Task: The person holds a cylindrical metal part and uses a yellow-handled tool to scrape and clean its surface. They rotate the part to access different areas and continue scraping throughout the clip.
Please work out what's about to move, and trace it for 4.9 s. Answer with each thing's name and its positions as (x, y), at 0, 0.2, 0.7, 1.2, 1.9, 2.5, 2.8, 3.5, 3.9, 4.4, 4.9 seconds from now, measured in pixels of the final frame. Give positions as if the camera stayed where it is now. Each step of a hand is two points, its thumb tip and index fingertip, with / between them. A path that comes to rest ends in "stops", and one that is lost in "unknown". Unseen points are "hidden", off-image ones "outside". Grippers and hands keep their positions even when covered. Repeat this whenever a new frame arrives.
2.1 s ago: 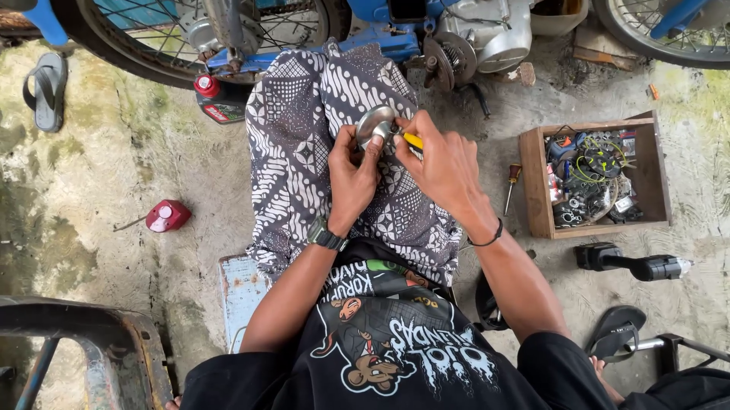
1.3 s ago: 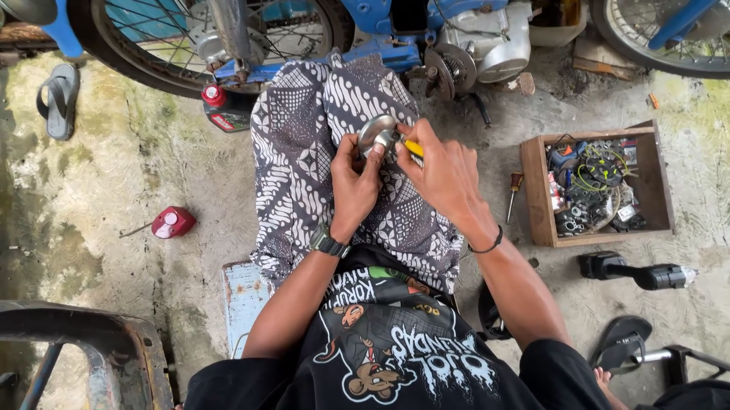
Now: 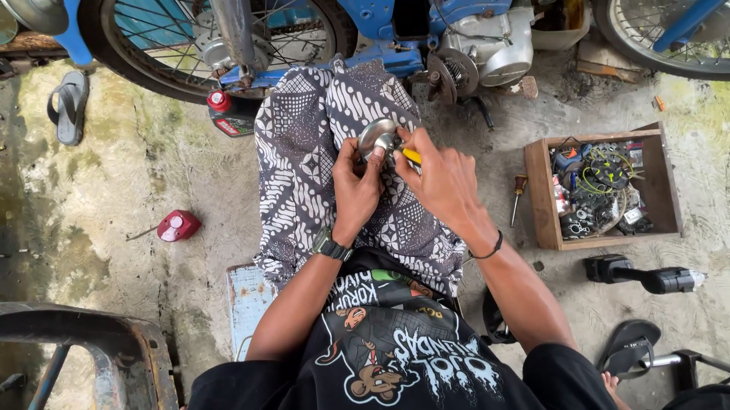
silver metal part with round flange and stem: (379, 141) (378, 142) (377, 139) (376, 138) (374, 137) (369, 141) (371, 142) (363, 146) (362, 143) (369, 141) (376, 141)
yellow utility knife: (412, 156) (413, 156) (410, 156) (410, 155) (405, 154) (397, 158) (399, 158) (475, 117) (538, 90) (662, 103) (543, 109)
left hand: (373, 147)/(373, 148) (372, 147)/(374, 149) (369, 144)/(373, 146) (367, 144)/(372, 145) (364, 141)/(371, 144) (358, 143)/(366, 147) (359, 141)/(366, 148) (349, 147)/(356, 149) (350, 146)/(346, 156) (356, 142)/(357, 150) (365, 147)/(374, 147)
right hand: (397, 154)/(409, 151) (397, 153)/(407, 152) (400, 154)/(410, 152) (400, 155)/(408, 153) (391, 148)/(400, 148) (382, 153)/(391, 152) (384, 153)/(393, 153) (444, 104)/(451, 96) (502, 84)/(507, 76) (638, 103)/(647, 118) (529, 115)/(525, 67)

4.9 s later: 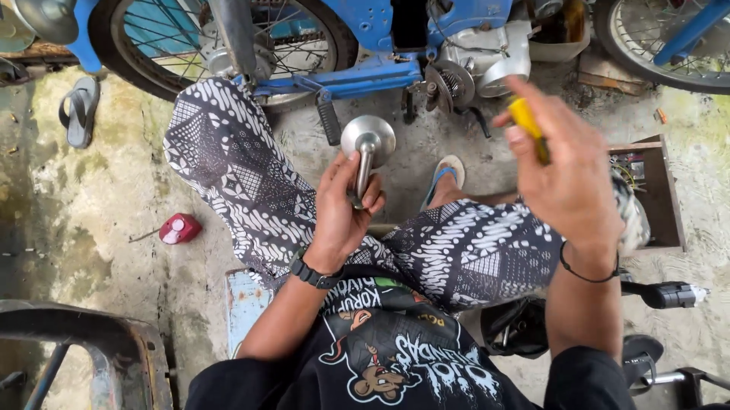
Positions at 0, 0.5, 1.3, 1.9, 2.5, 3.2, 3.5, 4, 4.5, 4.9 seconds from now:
silver metal part with round flange and stem: (367, 150) (383, 159) (362, 171) (354, 190) (373, 181) (373, 88) (374, 93) (371, 119) (368, 121) (369, 130)
yellow utility knife: (526, 123) (435, 184) (418, 204) (419, 217) (438, 199) (410, 89) (407, 104) (432, 148) (419, 172) (429, 174)
left hand: (356, 156)/(365, 157) (370, 164)/(384, 165) (351, 183)/(365, 175) (351, 207)/(357, 203) (371, 198)/(372, 197) (366, 110)/(380, 100) (388, 130)/(381, 94) (378, 145)/(375, 111) (382, 156)/(368, 114) (384, 171)/(367, 124)
right hand: (512, 129)/(510, 83) (428, 192)/(430, 169) (402, 206)/(404, 186) (403, 221)/(408, 201) (421, 196)/(426, 183) (405, 94)/(404, 85) (406, 116)/(404, 100) (421, 158)/(427, 132) (407, 179)/(413, 157) (413, 187)/(428, 163)

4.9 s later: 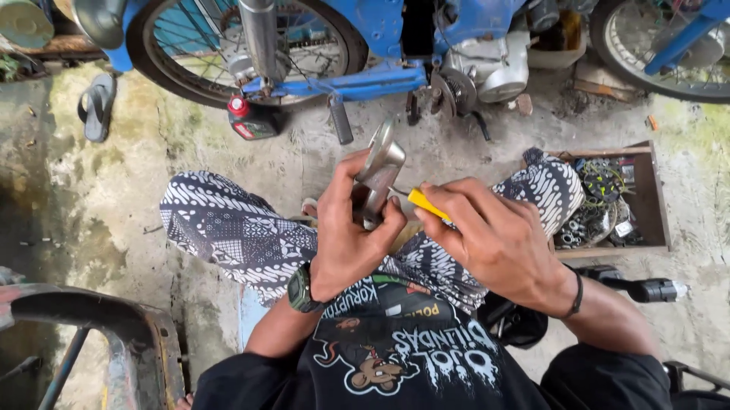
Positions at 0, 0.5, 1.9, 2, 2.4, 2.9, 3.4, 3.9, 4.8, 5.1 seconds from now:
silver metal part with round flange and stem: (381, 166) (369, 193) (376, 232) (375, 232) (377, 222) (371, 217) (376, 220) stops
yellow utility knife: (430, 205) (431, 220) (437, 271) (433, 268) (434, 271) (456, 262) (456, 263) (465, 270) stops
left hand: (393, 200)/(380, 162) (383, 217)/(374, 191) (385, 256)/(377, 242) (384, 253)/(377, 235) (393, 249)/(379, 220) (399, 255)/(366, 207) (407, 268)/(373, 206) (401, 263)/(374, 210) (399, 260)/(375, 214) (395, 259)/(372, 214)
right hand: (417, 216)/(430, 196) (415, 230)/(433, 210) (424, 274)/(434, 255) (421, 277)/(429, 252) (437, 286)/(426, 249) (453, 272)/(461, 243) (460, 277)/(464, 251) (458, 275)/(470, 261) (452, 286)/(466, 269) (455, 280)/(470, 268)

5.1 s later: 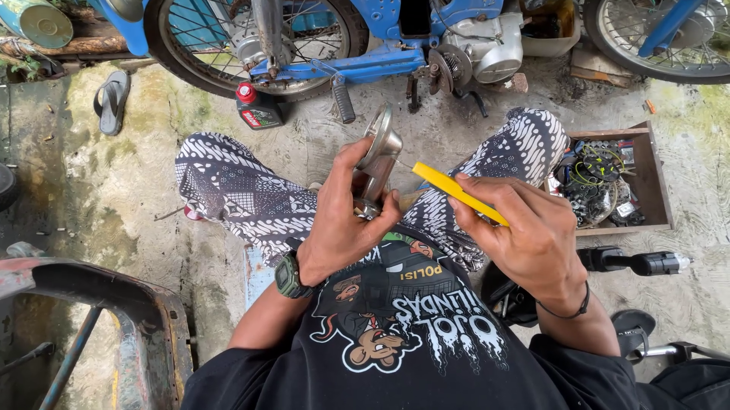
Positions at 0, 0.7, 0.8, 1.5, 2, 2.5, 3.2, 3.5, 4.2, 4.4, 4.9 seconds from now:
silver metal part with round flange and stem: (379, 157) (378, 156) (378, 157) (374, 156) (376, 156) (376, 156) (378, 156) (375, 152) (369, 140) (373, 143) (371, 146)
yellow utility knife: (459, 194) (456, 199) (454, 202) (452, 198) (449, 202) (450, 201) (448, 198) (453, 193) (412, 193) (411, 196) (412, 203)
left hand: (394, 193)/(372, 144) (385, 191)/(374, 149) (385, 191)/(372, 148) (378, 191)/(368, 147) (381, 189)/(372, 146) (382, 189)/(373, 148) (380, 185)/(376, 144) (383, 187)/(369, 140) (375, 178)/(371, 144) (376, 184)/(373, 154) (391, 197)/(371, 170)
right hand: (450, 200)/(463, 186) (447, 208)/(461, 194) (445, 213)/(460, 199) (444, 208)/(461, 199) (441, 212)/(456, 200) (443, 206)/(455, 196) (440, 199)/(450, 187) (451, 194)/(456, 178) (415, 203)/(408, 179) (414, 208)/(411, 187) (412, 211)/(408, 194)

